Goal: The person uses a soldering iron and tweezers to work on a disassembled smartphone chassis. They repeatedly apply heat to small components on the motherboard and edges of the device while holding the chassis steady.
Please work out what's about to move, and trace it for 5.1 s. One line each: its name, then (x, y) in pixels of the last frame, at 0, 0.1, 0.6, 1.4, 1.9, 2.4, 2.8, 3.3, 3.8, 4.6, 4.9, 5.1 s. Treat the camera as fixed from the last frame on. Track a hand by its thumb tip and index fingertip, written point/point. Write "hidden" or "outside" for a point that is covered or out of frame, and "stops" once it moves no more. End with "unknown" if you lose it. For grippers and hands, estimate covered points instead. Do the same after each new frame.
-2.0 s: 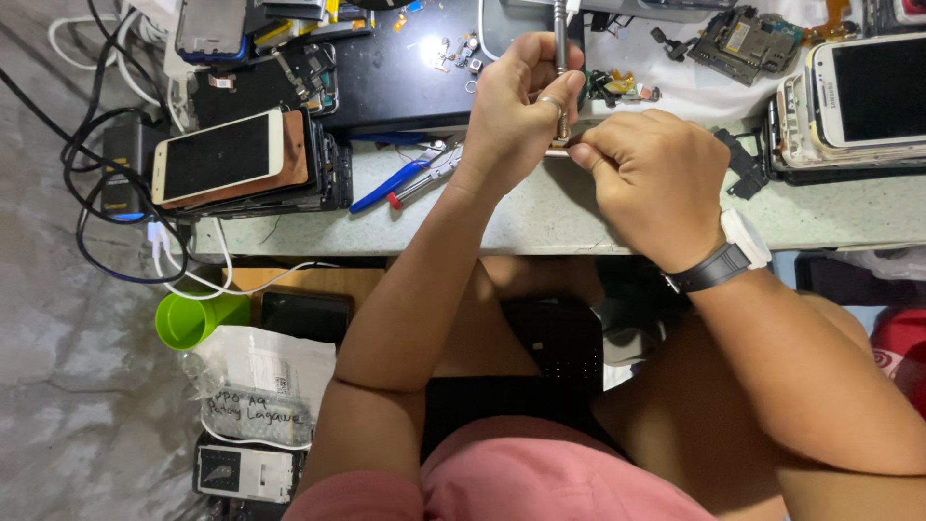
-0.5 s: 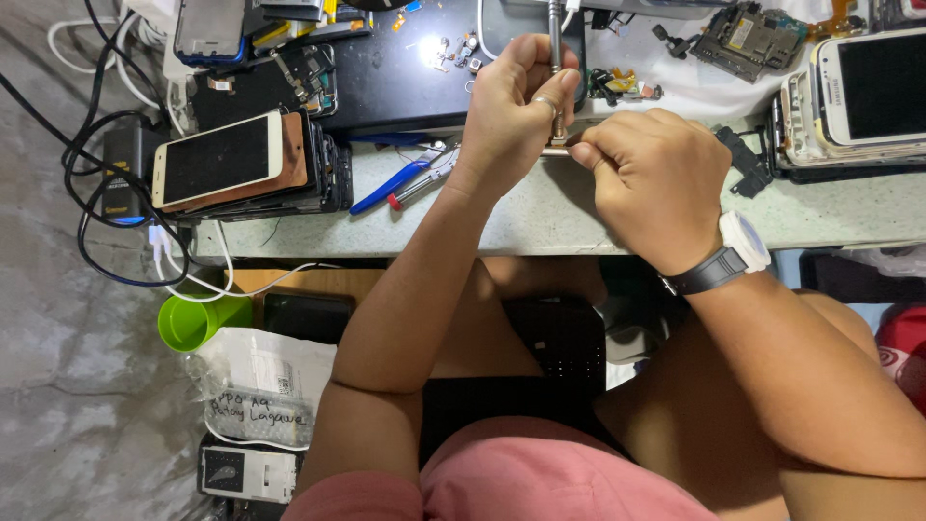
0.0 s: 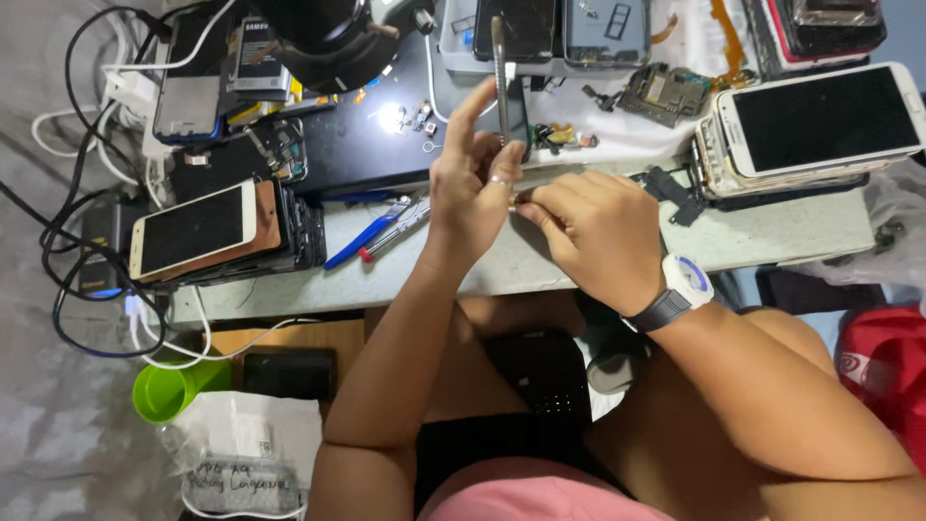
ribbed metal tool with dark tip: (502, 101) (503, 111) (484, 111) (489, 109) (488, 109) (478, 108) (493, 118) (480, 124) (492, 130) (503, 134) stops
shiny silver pry tool: hidden hidden hidden (580, 148) (602, 129) (636, 100) (614, 156) (608, 172) (607, 170) (608, 187) (606, 199) (606, 200)
thin smartphone chassis: (515, 205) (519, 210) (519, 214) (541, 220) (539, 221) (539, 209) (527, 210) (521, 216) stops
left hand: (518, 149)/(491, 85) (513, 157)/(472, 81) (504, 148)/(470, 90) (510, 153)/(486, 104) (509, 152)/(488, 104) (504, 147)/(474, 105) (508, 147)/(455, 82) (506, 156)/(459, 91) (512, 158)/(469, 92) (521, 154)/(522, 138) stops
right hand: (525, 214)/(540, 207) (525, 218)/(536, 204) (522, 226)/(536, 212) (580, 179)/(580, 168) (622, 159)/(612, 149) (596, 156)/(607, 148) (560, 191)/(589, 167) (552, 205)/(577, 180) (553, 203)/(578, 181) (551, 215)/(578, 191) (549, 220)/(582, 202) (548, 219)/(580, 200)

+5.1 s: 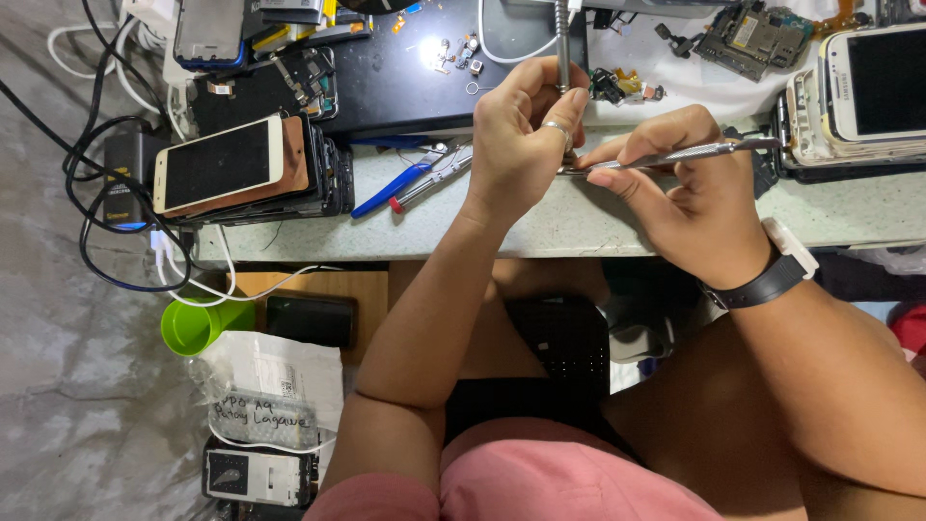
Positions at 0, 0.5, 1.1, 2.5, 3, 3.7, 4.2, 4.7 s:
ribbed metal tool with dark tip: (563, 69) (568, 69) (571, 67) (576, 48) (580, 49) (525, 121) (473, 163) (514, 180)
shiny silver pry tool: (673, 156) (667, 182) (672, 172) (658, 243) (657, 208) (657, 176) stops
thin smartphone chassis: (570, 171) (572, 170) (574, 169) (579, 152) (576, 156) (561, 155) stops
left hand: (582, 93)/(585, 83) (585, 91)/(587, 79) (586, 93)/(590, 84) (593, 70)/(596, 65) (593, 72)/(595, 69) (557, 92)/(555, 77) (524, 164)/(500, 148) (552, 170)/(538, 157)
right hand: (600, 175)/(642, 154) (604, 179)/(638, 159) (605, 178)/(641, 155) (585, 186)/(611, 194) (595, 169)/(610, 171) (589, 160)/(619, 149) (590, 156)/(616, 142) (590, 157)/(613, 140)

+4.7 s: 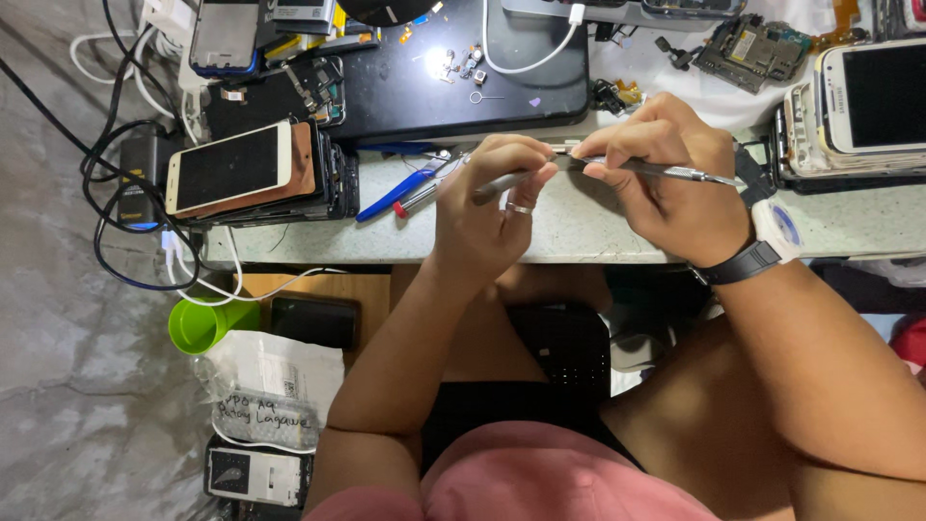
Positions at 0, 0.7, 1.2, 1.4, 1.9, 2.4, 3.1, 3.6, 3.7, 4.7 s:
ribbed metal tool with dark tip: (514, 178) (517, 86) (503, 171) (507, 108) (498, 114) (480, 148) (458, 137) (443, 140) stops
shiny silver pry tool: (654, 169) (648, 164) (637, 160) (640, 164) (633, 151) (631, 154) (634, 154) (631, 157) (631, 155) (631, 150)
thin smartphone chassis: (561, 152) (560, 155) (550, 150) (552, 151) (552, 149) (540, 150) stops
left hand: (552, 169)/(537, 156) (555, 124)/(536, 103) (534, 153)/(521, 142) (535, 133)/(517, 111) (539, 133)/(519, 111) (518, 146)/(503, 139) (500, 144)/(474, 128) (494, 149)/(465, 133) (494, 143)/(465, 126) (484, 143)/(460, 127)
right hand: (590, 156)/(611, 140) (582, 163)/(610, 144) (576, 153)/(605, 139) (574, 156)/(594, 139) (574, 156)/(603, 139) (572, 157)/(603, 140) (569, 160)/(600, 145) (567, 163)/(598, 149) (568, 162)/(600, 151) (570, 156)/(600, 148)

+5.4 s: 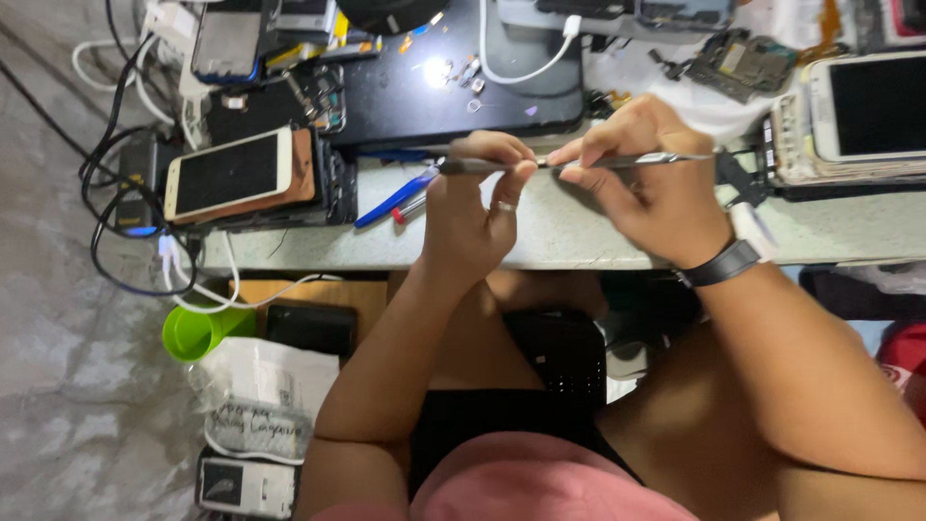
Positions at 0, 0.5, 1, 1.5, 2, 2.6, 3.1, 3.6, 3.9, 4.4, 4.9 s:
ribbed metal tool with dark tip: (485, 166) (505, 159) (514, 84) (507, 159) (515, 108) (525, 104) (517, 102) (511, 102) (493, 147) (538, 147) (557, 74)
shiny silver pry tool: (629, 161) (638, 157) (637, 147) (641, 158) (651, 166) (664, 166) (659, 199) (673, 170) (666, 162) stops
thin smartphone chassis: (543, 162) (561, 156) (554, 156) (560, 154) (563, 162) (568, 164) (571, 161) (575, 156) (577, 150) (589, 155) (584, 155)
left hand: (525, 168)/(510, 161) (543, 158)/(526, 149) (549, 125)/(529, 99) (548, 158)/(531, 149) (555, 140)/(533, 113) (560, 141)/(538, 112) (557, 141)/(538, 111) (552, 139)/(530, 117) (554, 158)/(538, 141) (577, 155)/(560, 135) (586, 121)/(573, 91)
right hand: (566, 165)/(591, 155) (574, 157)/(612, 137) (576, 156)/(615, 133) (576, 158)/(619, 135) (596, 166)/(637, 146) (610, 168)/(654, 146) (617, 186)/(620, 187) (616, 170)/(644, 151) (611, 165)/(646, 143) stops

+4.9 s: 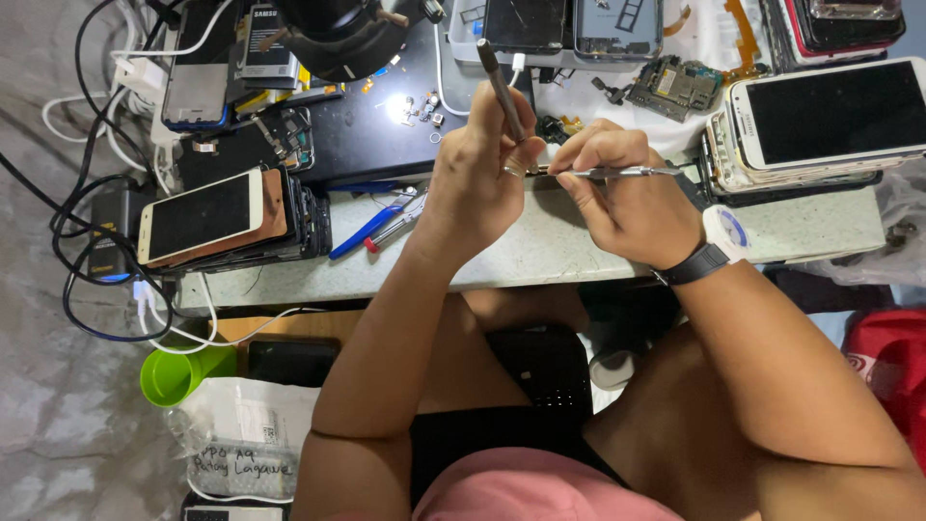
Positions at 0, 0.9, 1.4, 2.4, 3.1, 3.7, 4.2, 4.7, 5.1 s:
ribbed metal tool with dark tip: (506, 101) (510, 137) (509, 115) (511, 106) (520, 155) (537, 108) (532, 121) (550, 131) (549, 105)
shiny silver pry tool: (611, 172) (618, 177) (619, 174) (624, 168) (636, 174) (635, 176) (644, 165) stops
thin smartphone chassis: (538, 172) (549, 168) (551, 172) (551, 173) (566, 169) (568, 175) stops
left hand: (538, 141)/(521, 115) (541, 154)/(523, 135) (542, 149)/(524, 126) (546, 139)/(529, 119) (557, 162)/(542, 146) (561, 145)/(550, 124) (562, 146)/(548, 128) (574, 145)/(560, 133) (573, 140)/(562, 119)
right hand: (564, 177)/(590, 157) (564, 178)/(591, 152) (570, 176)/(594, 154) (582, 172)/(610, 149) (578, 175)/(609, 149) (582, 175)/(608, 153) (592, 170)/(616, 147) stops

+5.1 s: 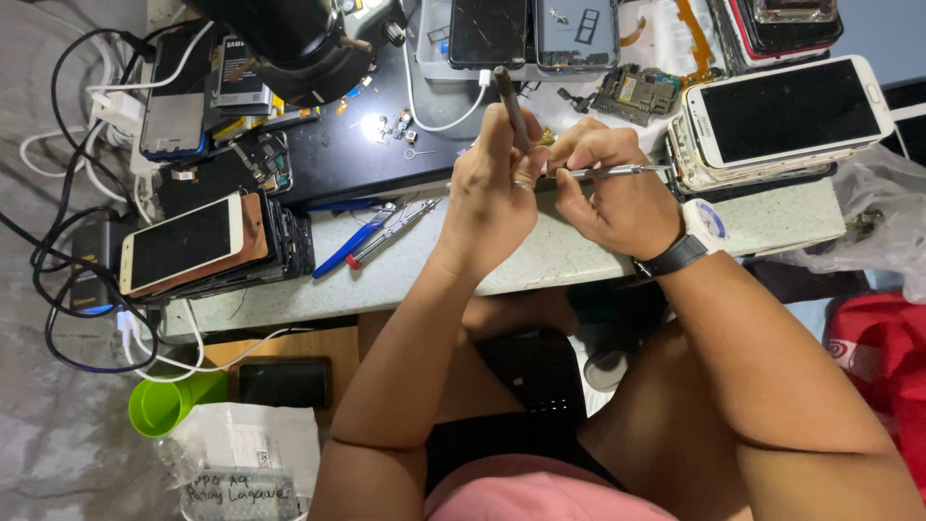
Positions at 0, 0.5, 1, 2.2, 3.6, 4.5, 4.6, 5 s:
ribbed metal tool with dark tip: (515, 116) (513, 120) (519, 151) (536, 149) (520, 100) (517, 104) (517, 101) (515, 135)
shiny silver pry tool: (608, 171) (612, 164) (615, 160) (629, 157) (610, 159) (615, 161) stops
thin smartphone chassis: (546, 179) (548, 179) (552, 177) (566, 173) (552, 180) stops
left hand: (541, 148)/(528, 129) (539, 151)/(523, 131) (545, 159)/(532, 150) (562, 158)/(551, 145) (549, 135)/(531, 119) (546, 136)/(531, 123) (548, 135)/(533, 121) (545, 153)/(529, 132)
right hand: (559, 177)/(581, 153) (564, 175)/(589, 152) (571, 168)/(599, 147) (581, 166)/(607, 143) (562, 168)/(583, 147) (567, 168)/(586, 149) stops

